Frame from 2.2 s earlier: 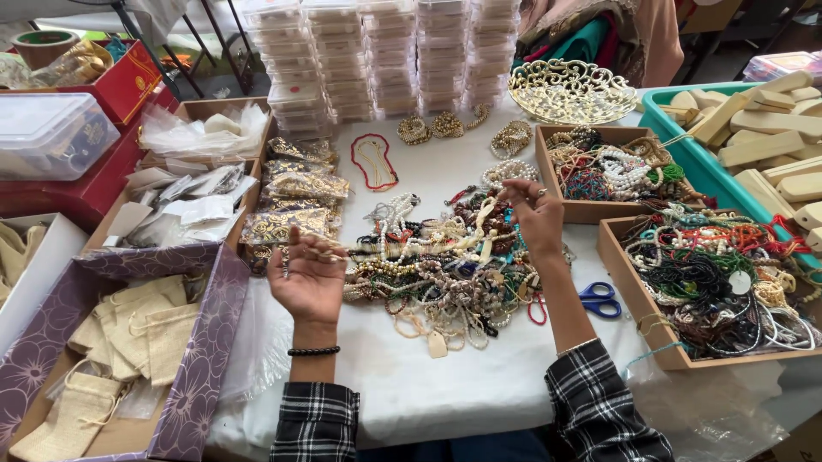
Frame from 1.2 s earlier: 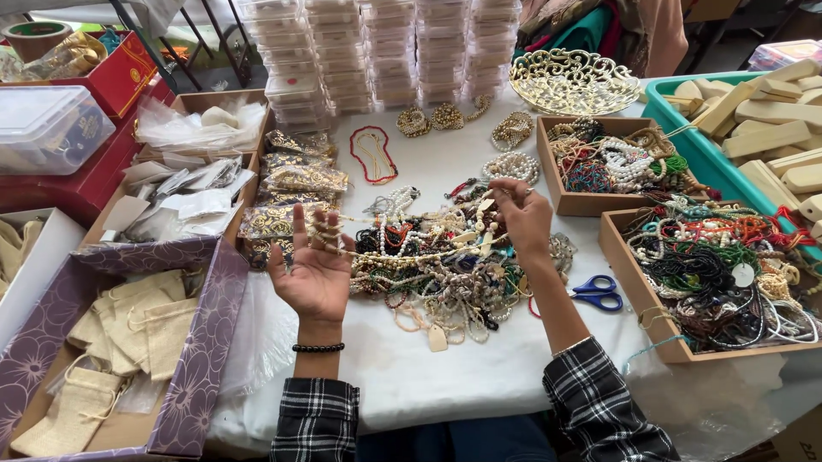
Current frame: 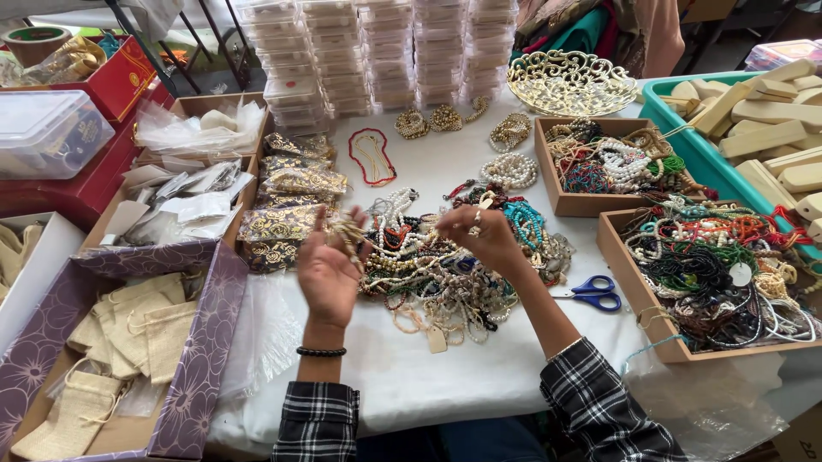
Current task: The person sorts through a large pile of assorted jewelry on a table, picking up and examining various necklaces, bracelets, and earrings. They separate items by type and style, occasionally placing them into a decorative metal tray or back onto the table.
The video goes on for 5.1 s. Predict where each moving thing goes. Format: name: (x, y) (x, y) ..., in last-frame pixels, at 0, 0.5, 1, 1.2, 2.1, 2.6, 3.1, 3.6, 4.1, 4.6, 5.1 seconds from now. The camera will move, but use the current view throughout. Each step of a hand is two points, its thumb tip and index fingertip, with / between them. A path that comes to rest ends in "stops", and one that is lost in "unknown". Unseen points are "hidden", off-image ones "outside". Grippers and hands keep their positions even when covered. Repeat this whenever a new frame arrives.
cream and gold beaded necklace: (357, 234) (391, 255) (403, 251) (426, 269) (415, 256) (383, 234) (403, 246) (420, 272) (411, 261) (413, 261) (407, 256)
left hand: (315, 232)/(327, 203) (342, 236)/(380, 214) (366, 238)/(388, 214) (392, 246)/(425, 236) (387, 245)/(410, 227) (312, 240)/(349, 202) (354, 240)/(381, 212) (389, 245)/(414, 232) (385, 242)/(410, 230) (387, 245)/(414, 232) (349, 241)/(392, 215)
right hand: (446, 230)/(440, 223) (446, 228)/(443, 220) (431, 249)/(427, 243) (435, 239)/(434, 230) (430, 242)/(426, 232) (428, 249)/(429, 238) (424, 259)/(423, 257) (426, 258)/(416, 247) (428, 250)/(423, 237) (427, 249)/(423, 239) (418, 255)/(427, 244)

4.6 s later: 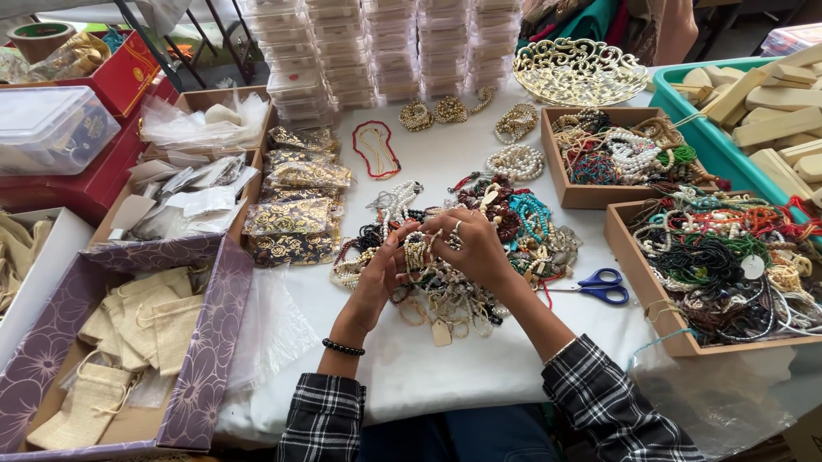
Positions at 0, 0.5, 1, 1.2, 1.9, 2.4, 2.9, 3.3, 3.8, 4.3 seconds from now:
cream and gold beaded necklace: (416, 252) (411, 247) (396, 229) (394, 229) (398, 253) (408, 258) (411, 264) (411, 264) (412, 254) (417, 244)
left hand: (389, 236)/(416, 223) (351, 232)/(394, 206) (344, 236)/(363, 196) (390, 244)/(363, 198) (409, 266)/(387, 211) (414, 275)/(398, 218) (418, 281)/(401, 233) (414, 277)/(392, 229) (413, 265)/(381, 210) (414, 257)/(377, 210)
right hand: (430, 240)/(426, 230) (421, 245)/(430, 235) (420, 260)/(422, 249) (422, 262)/(418, 249) (422, 257)/(413, 241) (427, 269)/(404, 229) (428, 275)/(415, 248) (423, 280)/(415, 253) (423, 267)/(407, 227) (428, 252)/(418, 228)

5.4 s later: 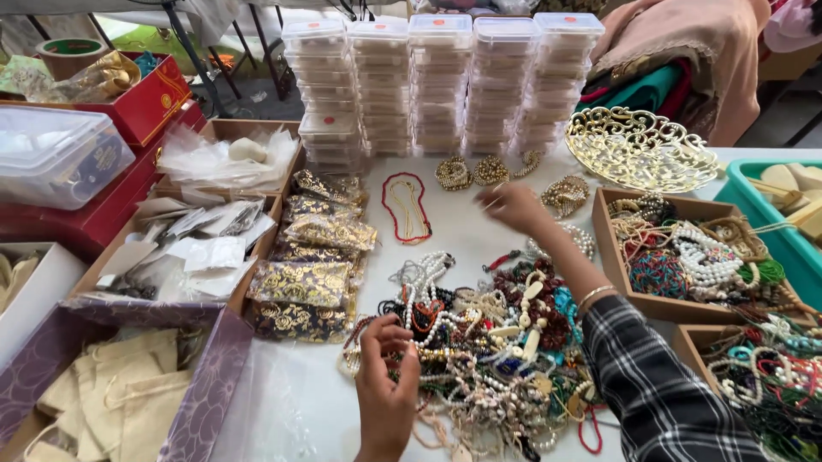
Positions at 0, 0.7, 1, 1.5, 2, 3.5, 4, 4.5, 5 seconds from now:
cream and gold beaded necklace: (492, 201) (560, 431) stops
multi-strand white pearl necklace: (423, 280) (420, 301) (442, 302) (425, 333) (434, 332) (421, 362) (456, 382) (463, 375) (463, 366)
left hand: (411, 350)/(394, 320) (438, 359)/(420, 320) (441, 372)/(418, 322) (365, 350)/(354, 332) (375, 344)/(373, 322) (416, 367)/(409, 345) (447, 397)/(459, 378) (450, 416)/(455, 357) (454, 406)/(462, 371)
right hand: (486, 215)/(476, 200) (438, 299)/(431, 285) (469, 303)/(459, 286) (481, 329)/(471, 297) (491, 325)/(495, 284) (433, 390)/(432, 378) (494, 398)/(464, 376) (509, 401)/(479, 356) (505, 387)/(475, 350)

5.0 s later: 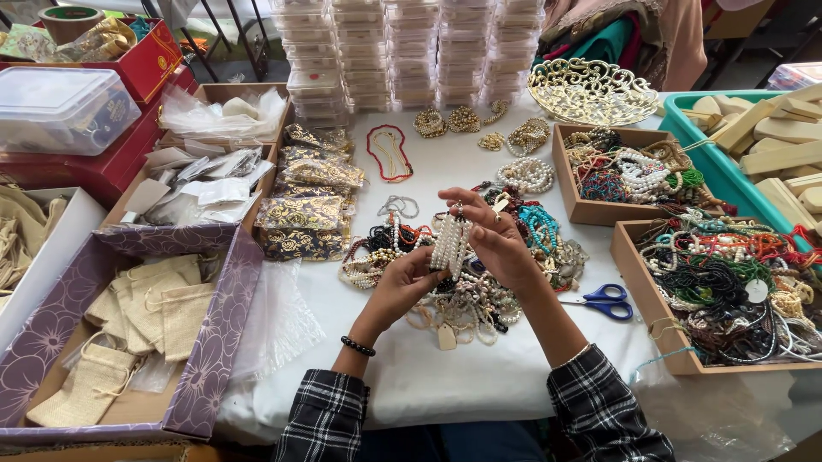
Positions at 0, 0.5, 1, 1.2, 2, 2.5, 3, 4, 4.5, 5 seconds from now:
multi-strand white pearl necklace: (451, 246) (435, 239) (414, 235) (417, 230) (402, 236) (417, 232) (401, 240) (437, 227) (449, 233) (446, 258)
left hand: (445, 276)/(450, 252) (412, 248)/(414, 234) (373, 247)/(379, 226) (373, 246)/(378, 226) (358, 238)/(359, 219) (374, 243)/(377, 224) (360, 239)/(361, 221) (401, 253)/(394, 234) (429, 274)/(432, 248) (443, 286)/(441, 236)
right hand: (479, 232)/(457, 211) (475, 216)/(459, 214) (451, 223)/(457, 217) (465, 216)/(469, 211) (453, 235)/(452, 208) (463, 213)/(464, 206) (450, 247)/(439, 220) (498, 202)/(480, 195) (514, 213)/(468, 194) (497, 253)/(450, 229)

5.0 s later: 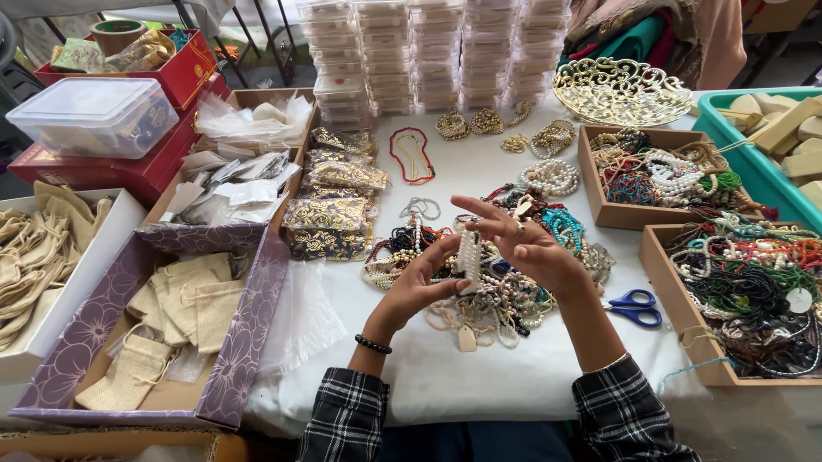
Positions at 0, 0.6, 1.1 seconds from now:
multi-strand white pearl necklace: (469, 259) (449, 264) (456, 248)
left hand: (465, 287)/(464, 237) (470, 288)/(470, 254) (455, 264)/(443, 252)
right hand: (520, 254)/(473, 230) (500, 272)/(451, 245) (498, 265)/(451, 225)

